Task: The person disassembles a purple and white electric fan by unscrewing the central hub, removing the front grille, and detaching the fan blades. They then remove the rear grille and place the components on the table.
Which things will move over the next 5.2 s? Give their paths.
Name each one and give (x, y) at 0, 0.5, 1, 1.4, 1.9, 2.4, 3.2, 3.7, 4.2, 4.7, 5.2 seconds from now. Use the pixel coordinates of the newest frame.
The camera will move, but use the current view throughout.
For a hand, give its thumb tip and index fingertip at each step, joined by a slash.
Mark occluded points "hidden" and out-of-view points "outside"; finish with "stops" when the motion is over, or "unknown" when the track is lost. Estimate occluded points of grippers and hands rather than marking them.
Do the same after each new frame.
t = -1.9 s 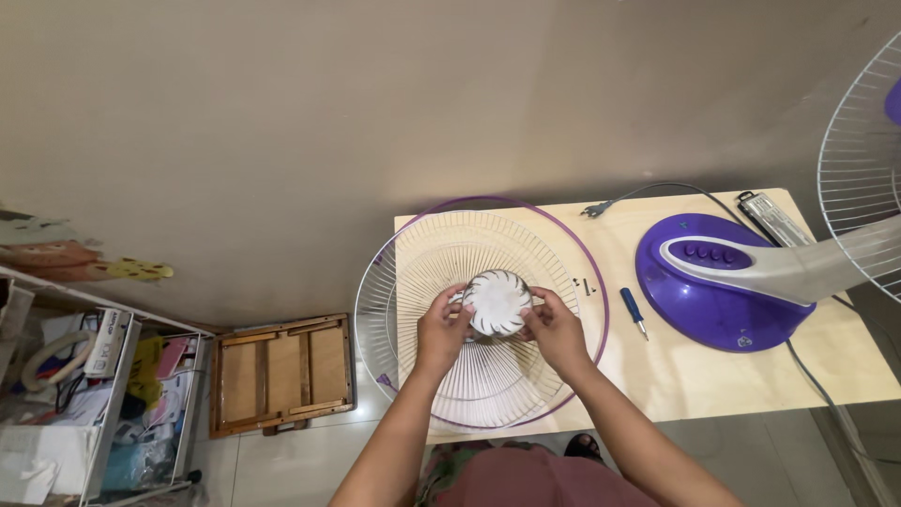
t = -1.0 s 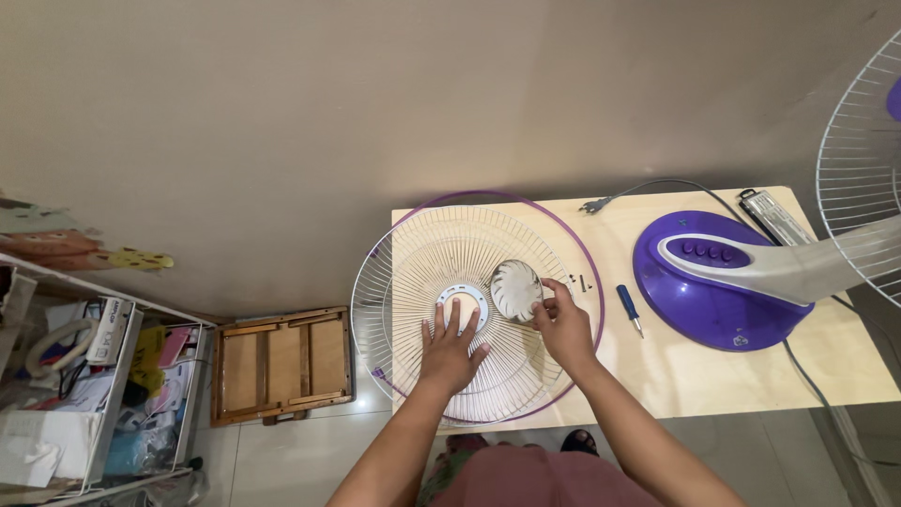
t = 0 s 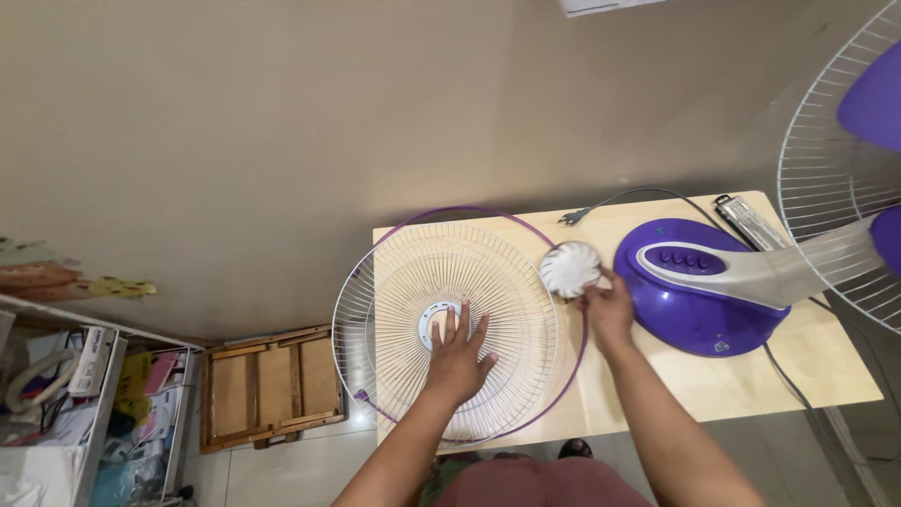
white round fan hub cap: (570, 269) (564, 276) (564, 276) (564, 276) (564, 276) (564, 276) (564, 276) (560, 272) (567, 268) (566, 253) (505, 299)
white wire front fan grille: (445, 327) (445, 327) (445, 327) (453, 328) (447, 276) (456, 279) (410, 302) (429, 315) (452, 318) (475, 313) (480, 321)
left hand: (496, 357)/(484, 314) (494, 357)/(481, 319) (467, 342)/(447, 310) (353, 333)/(333, 325) (318, 322)/(312, 301) (334, 316)/(326, 294) (300, 347)/(298, 333) (327, 354)/(329, 343) (353, 349)/(354, 340) (380, 339)/(381, 331) (415, 328)/(381, 306)
right hand: (587, 286)/(599, 269) (592, 287)/(602, 276) (554, 295)/(561, 276) (554, 329)/(554, 316) (560, 297)/(560, 280) (435, 317)/(448, 287) (579, 292)/(593, 288) (575, 291)/(582, 289) (582, 286)/(593, 279) (583, 279)/(594, 268) (535, 310)/(538, 297)

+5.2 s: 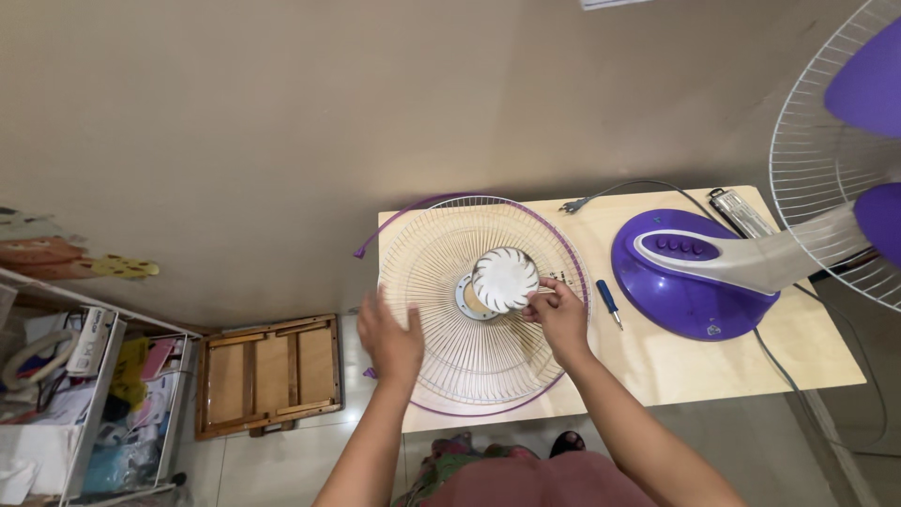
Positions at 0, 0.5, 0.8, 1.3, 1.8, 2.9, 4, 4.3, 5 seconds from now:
white round fan hub cap: (504, 279) (493, 297) (490, 296) (485, 295) (619, 255) (625, 239) (633, 204) (636, 187) (644, 235)
white wire front fan grille: (479, 300) (479, 300) (479, 300) (479, 300) (479, 300) (474, 307) (464, 218) (494, 211) (497, 280)
left hand: (414, 308)/(381, 286) (467, 305)/(455, 278) (460, 297)/(456, 282) (458, 293)/(462, 300) (463, 336)/(484, 312) (408, 356)/(407, 342) (390, 301)/(379, 272) (394, 284)/(397, 259) (452, 344)/(468, 323)
right hand: (531, 294)/(534, 282) (524, 304)/(527, 288) (520, 308)/(523, 291) (498, 308)/(513, 270) (626, 266)/(642, 251) (643, 234)/(588, 227) (664, 193)/(598, 187) (675, 179)/(615, 165) (681, 222)/(635, 211)

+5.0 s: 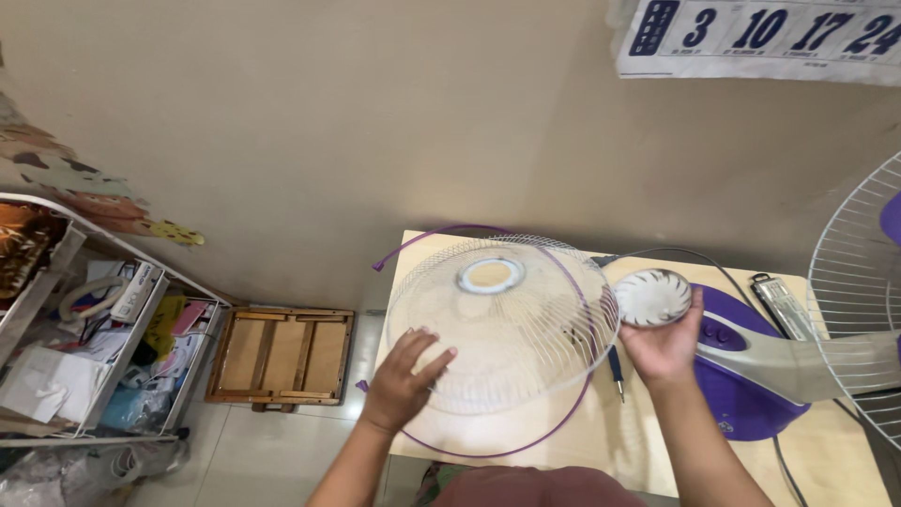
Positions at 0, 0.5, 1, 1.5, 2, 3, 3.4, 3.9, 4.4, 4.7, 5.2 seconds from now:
white round fan hub cap: (652, 297) (634, 331) (603, 351) (583, 343) (598, 340) (554, 330) (479, 324) (543, 297) (592, 296) (561, 303) (550, 303)
white wire front fan grille: (496, 310) (493, 319) (486, 332) (485, 333) (487, 338) (481, 340) (478, 341) (484, 332) (516, 320) (511, 317) (499, 314)
left hand: (436, 365)/(454, 349) (423, 384)/(391, 357) (396, 366)/(404, 367) (405, 365)/(397, 364) (407, 368)/(400, 370) (423, 371)/(382, 373) (431, 373)/(384, 369) (434, 357)/(409, 336) (489, 348)/(464, 321) (492, 343)/(466, 317) (484, 353)/(456, 323)
right hand: (701, 289)/(654, 267) (672, 321)/(630, 305) (623, 338)/(597, 332) (570, 350)/(593, 326) (611, 331)/(595, 316) (579, 316)/(539, 307) (467, 352)/(481, 302) (555, 294)/(537, 270) (598, 316)/(593, 275) (557, 330)/(569, 278) (543, 334)/(553, 277)

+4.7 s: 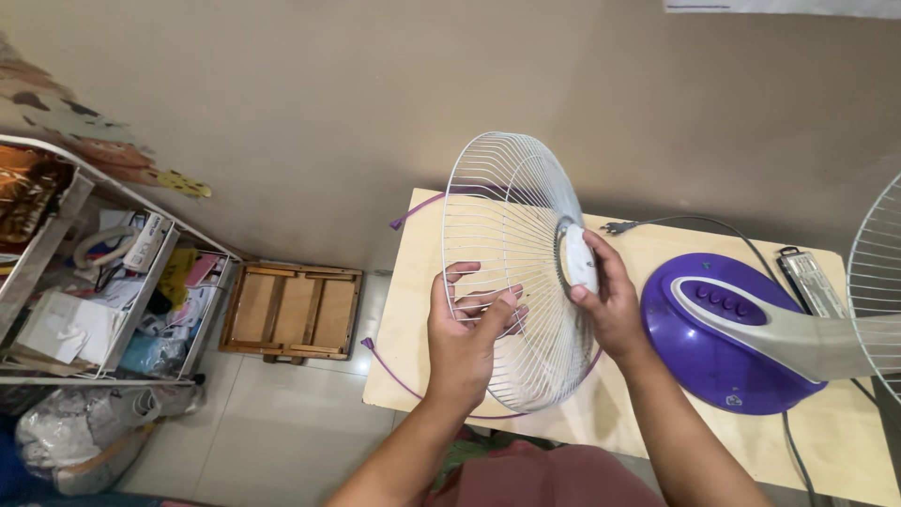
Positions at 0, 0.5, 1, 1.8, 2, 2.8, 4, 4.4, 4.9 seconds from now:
white round fan hub cap: (579, 261) (568, 260) (560, 260) (548, 263) (549, 263) (534, 271) (586, 268) (548, 281) (545, 296)
white wire front fan grille: (527, 270) (514, 267) (506, 266) (501, 271) (501, 272) (501, 289) (500, 290) (500, 304) (504, 305)
left hand: (507, 295)/(480, 269) (497, 304)/(469, 274) (480, 304)/(452, 268) (462, 304)/(438, 265) (463, 303)/(439, 263) (431, 301)/(415, 272) (421, 298)/(411, 272) (421, 308)/(415, 287) (429, 310)/(408, 296)
right hand: (572, 288)/(588, 235) (558, 291)/(572, 233) (548, 292)/(562, 233) (535, 303)/(549, 239) (533, 299)/(551, 238) (513, 302)/(542, 248) (624, 254)/(576, 234) (535, 304)/(554, 274) (530, 321)/(547, 286)

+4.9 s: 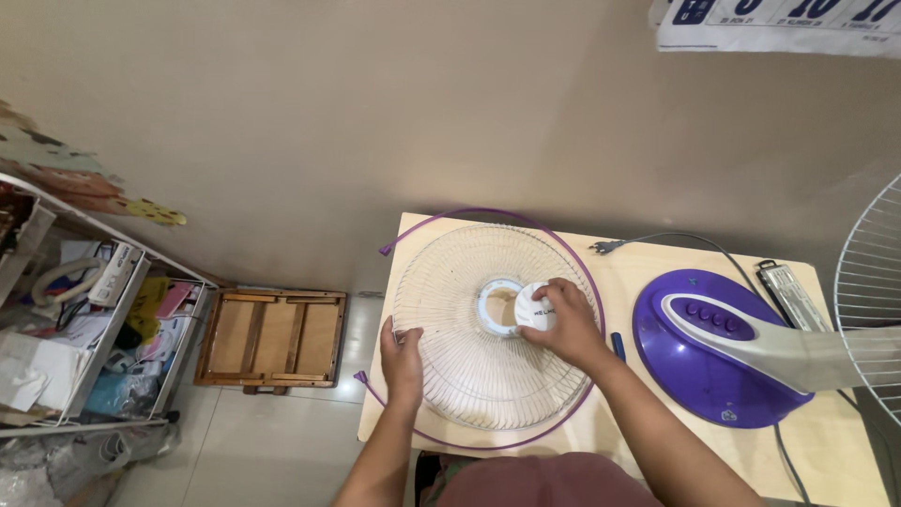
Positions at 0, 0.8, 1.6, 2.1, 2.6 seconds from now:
left hand: (419, 329)/(396, 315) (444, 317)/(404, 298) (471, 298)/(437, 265) (486, 305)/(457, 271) (642, 329)/(637, 286)

